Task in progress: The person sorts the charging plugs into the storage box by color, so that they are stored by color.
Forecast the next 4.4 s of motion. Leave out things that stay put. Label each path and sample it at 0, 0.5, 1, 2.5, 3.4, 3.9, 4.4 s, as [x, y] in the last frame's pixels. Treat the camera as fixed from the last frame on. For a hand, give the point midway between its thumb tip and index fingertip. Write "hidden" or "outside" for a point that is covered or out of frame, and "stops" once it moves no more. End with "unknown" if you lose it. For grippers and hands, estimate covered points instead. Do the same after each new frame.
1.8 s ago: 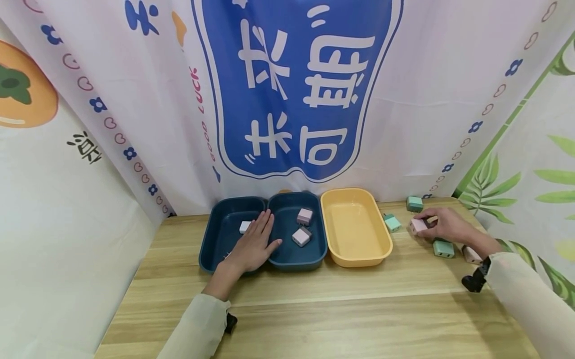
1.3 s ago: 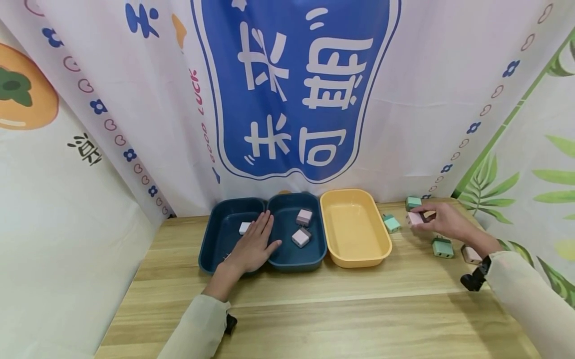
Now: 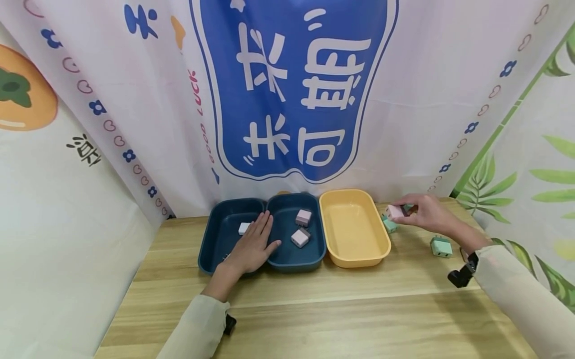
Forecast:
pink charging plug: [394, 212] [383, 213] [370, 214] [326, 221] [310, 232] [306, 239] [305, 242]
right hand: [385, 214] [373, 213] [359, 215] [316, 222] [299, 232] [294, 240] [293, 243]

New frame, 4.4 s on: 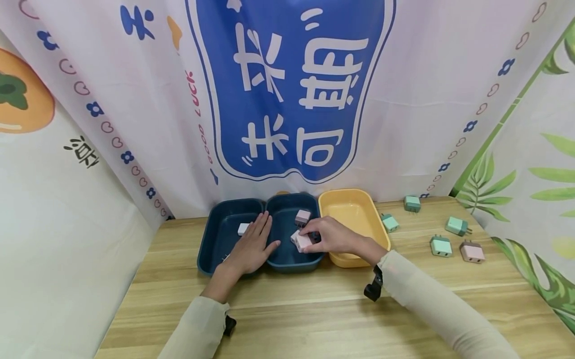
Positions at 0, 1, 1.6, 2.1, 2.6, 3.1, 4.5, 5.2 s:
pink charging plug: [304, 242] [305, 255] stops
right hand: [292, 243] [306, 237] [327, 232] [346, 230] [366, 229] [383, 232] [438, 245] [450, 246]

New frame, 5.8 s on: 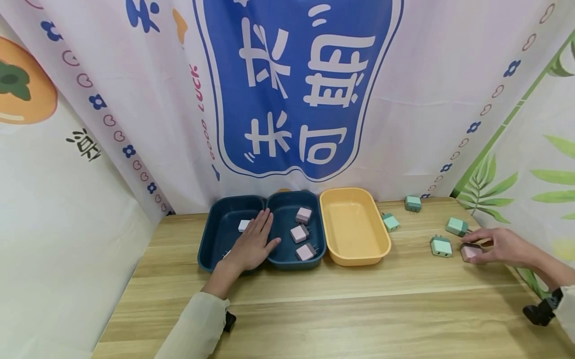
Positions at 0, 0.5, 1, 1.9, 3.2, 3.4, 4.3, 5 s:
pink charging plug: [472, 252] [471, 253] [471, 253] [471, 254] [456, 239] [450, 236] [432, 227] [413, 223]
right hand: [456, 251] [457, 252] [456, 253] [457, 253] [442, 238] [438, 236] [420, 226] [400, 222]

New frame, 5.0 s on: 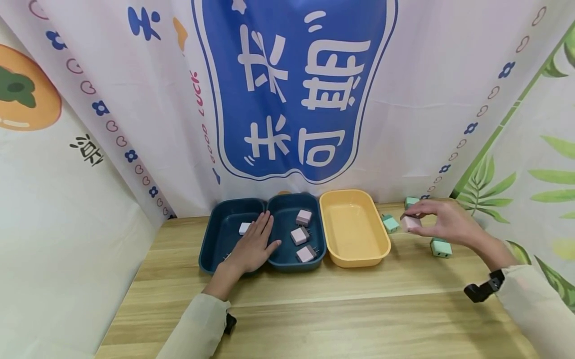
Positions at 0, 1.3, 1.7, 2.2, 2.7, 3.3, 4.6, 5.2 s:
pink charging plug: [411, 223] [367, 224] [352, 226] [335, 227] [320, 229] [306, 230] [278, 242] [278, 242]
right hand: [399, 223] [356, 225] [339, 227] [321, 228] [308, 228] [293, 229] [283, 228] [295, 229]

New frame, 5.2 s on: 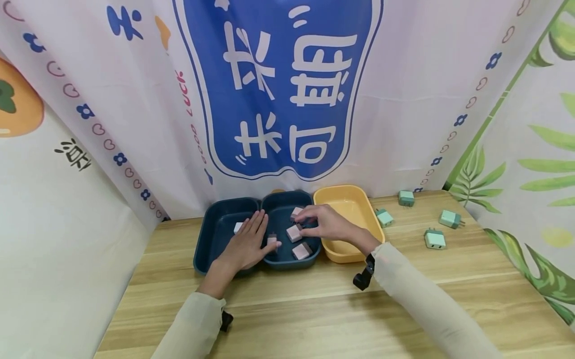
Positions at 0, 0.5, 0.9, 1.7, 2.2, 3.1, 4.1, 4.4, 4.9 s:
left hand: [265, 229] [270, 225] [283, 225] [306, 226] [317, 227] [325, 228] stops
right hand: [289, 227] [310, 223] [327, 219] [354, 213] [369, 209] [371, 216] [373, 220] [376, 221] [380, 216]

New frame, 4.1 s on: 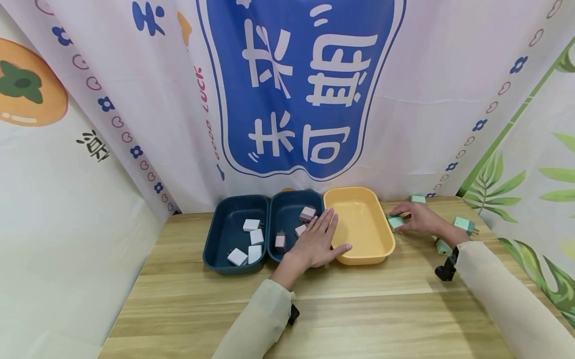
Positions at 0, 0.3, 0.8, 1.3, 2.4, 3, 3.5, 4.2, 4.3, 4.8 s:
mint green charging plug: [396, 221] [397, 223] [403, 220] [400, 210] [385, 200] [373, 201] [366, 202] [355, 207] [353, 208] [349, 210]
right hand: [383, 223] [386, 224] [391, 220] [390, 211] [375, 201] [362, 202] [354, 204] [343, 208] [342, 209] [338, 211]

